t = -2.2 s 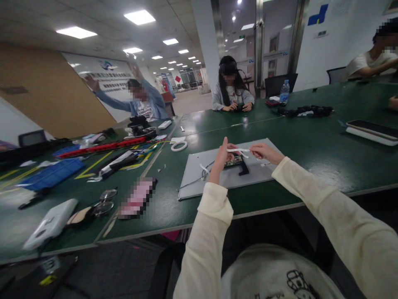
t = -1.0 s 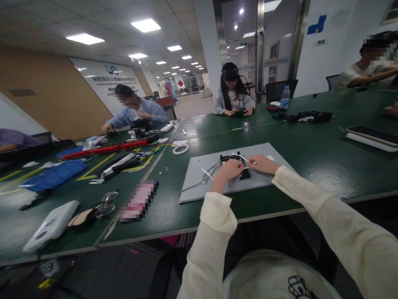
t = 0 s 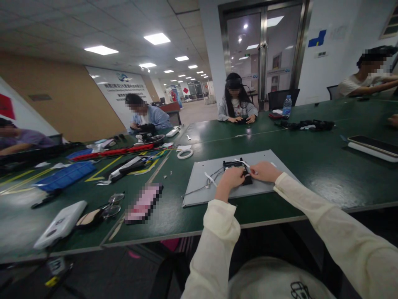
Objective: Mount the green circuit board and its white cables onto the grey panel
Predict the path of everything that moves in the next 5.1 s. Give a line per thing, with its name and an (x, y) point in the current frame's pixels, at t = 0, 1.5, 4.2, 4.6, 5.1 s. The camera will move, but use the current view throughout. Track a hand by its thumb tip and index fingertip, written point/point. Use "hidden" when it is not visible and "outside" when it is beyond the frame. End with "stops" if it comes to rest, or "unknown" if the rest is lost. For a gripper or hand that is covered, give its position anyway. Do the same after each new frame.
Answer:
left hand: (244, 177)/(243, 175) (240, 178)/(240, 179) (287, 224)/(303, 205) (205, 166)/(201, 164) (202, 170)/(203, 171)

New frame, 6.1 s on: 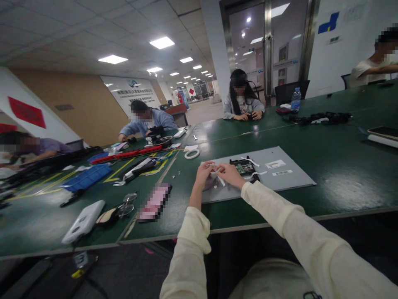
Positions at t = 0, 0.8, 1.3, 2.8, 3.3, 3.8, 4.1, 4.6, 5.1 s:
grey metal panel: (250, 173) (250, 173) (250, 173) (250, 173) (250, 173) (250, 173) (250, 173) (250, 173) (273, 161)
white tape strip: (218, 176) (215, 173) (217, 174) (217, 176) (216, 177) (216, 178) (218, 179) (222, 172) (285, 141)
right hand: (217, 173)/(216, 171) (219, 181)/(216, 181) (220, 181)/(220, 184) (220, 194)/(216, 185) (221, 201)/(217, 191) (219, 202)/(221, 194) (224, 201)/(219, 192) (229, 193)/(222, 184) (245, 166)/(244, 154)

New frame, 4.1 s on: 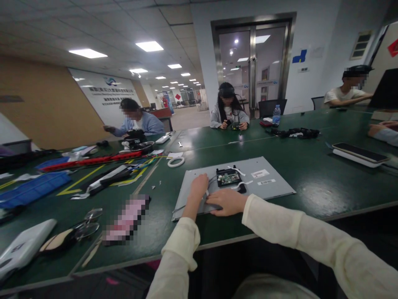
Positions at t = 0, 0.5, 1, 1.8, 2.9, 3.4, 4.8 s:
grey metal panel: (232, 186) (232, 186) (262, 172) (300, 167) hidden (310, 163) (319, 163)
white tape strip: (207, 191) (208, 183) (286, 147) stops
left hand: (207, 178)/(206, 179) (205, 172)/(205, 175) (208, 177)/(207, 180) (212, 182)/(212, 185) stops
right hand: (212, 215)/(207, 206) (217, 206)/(210, 196) (234, 177)/(232, 165) (262, 160)/(266, 156) unknown

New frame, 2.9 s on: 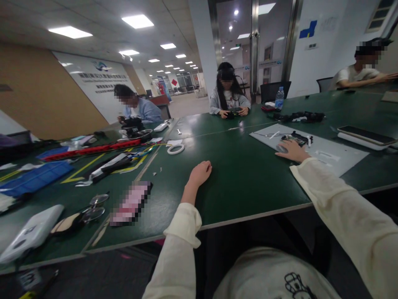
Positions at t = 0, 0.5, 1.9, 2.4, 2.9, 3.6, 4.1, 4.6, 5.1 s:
grey metal panel: hidden (310, 147) (319, 148) stops
green circuit board in black frame: (295, 140) (295, 140) (295, 140) hidden hidden (268, 129) (230, 163) stops
white tape strip: hidden hidden hidden hidden hidden (271, 140) (242, 171) stops
white tape strip: (309, 140) (309, 140) (309, 140) hidden hidden (280, 124) (237, 153) (238, 154) (240, 157)
left hand: (211, 167)/(211, 169) (211, 167)/(211, 170) (211, 168)/(210, 170) (211, 167)/(210, 170) (210, 168)/(210, 170) (210, 166)/(210, 169) (199, 156)/(200, 155) (219, 165)/(219, 164) (232, 160)/(232, 157)

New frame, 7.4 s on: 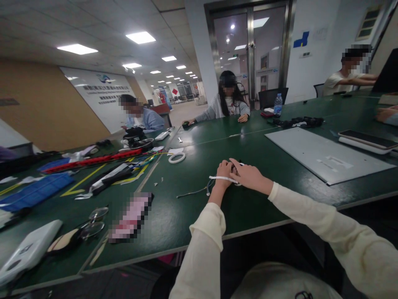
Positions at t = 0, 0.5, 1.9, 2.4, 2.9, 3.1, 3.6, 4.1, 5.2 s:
grey metal panel: (322, 154) (320, 153) (287, 157) (282, 159) stops
white tape strip: (246, 177) (246, 177) (246, 177) (246, 172) (245, 179) (242, 167) (221, 160) (220, 173) (219, 172)
right hand: (231, 172)/(230, 157) (287, 149)/(292, 147) (260, 162)/(264, 157) (247, 160)/(250, 168) (243, 173)/(252, 178) (247, 161)/(253, 166) (228, 164)/(232, 168) (225, 175)/(233, 176) (269, 153)/(273, 151)

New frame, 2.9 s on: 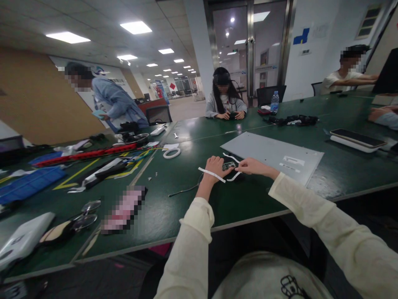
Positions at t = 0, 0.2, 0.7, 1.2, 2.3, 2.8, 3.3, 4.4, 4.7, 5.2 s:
grey metal panel: (272, 156) (272, 156) (272, 156) (272, 156) (273, 156) (263, 158) (237, 167) (227, 174) stops
green circuit board in black frame: (226, 166) (226, 167) (225, 168) (225, 171) (224, 166) (220, 156) (216, 156) (229, 164) stops
white tape strip: (211, 174) (212, 174) (212, 175) (213, 175) (210, 174) (208, 171) (200, 170) (213, 172) (215, 172) (216, 175)
white tape strip: (234, 176) (232, 165) (209, 157) (210, 170) (211, 168) (211, 165) (203, 164) (217, 168) stops
white tape strip: (231, 157) (231, 157) (231, 157) (231, 157) (231, 157) (232, 148) (224, 145) (238, 157) stops
left hand: (232, 168)/(224, 166) (232, 168)/(224, 166) (231, 171)/(225, 167) (225, 170)/(224, 168) (230, 167)/(221, 165) (227, 162)/(219, 159) (220, 158)/(213, 156) (234, 168)/(226, 165) stops
right hand: (235, 170)/(243, 174) (238, 158)/(244, 164) (220, 161)/(224, 165) (217, 172)/(225, 173) (262, 151)/(266, 149) (252, 155)/(255, 151) (232, 169)/(231, 162) (253, 154)/(253, 147) stops

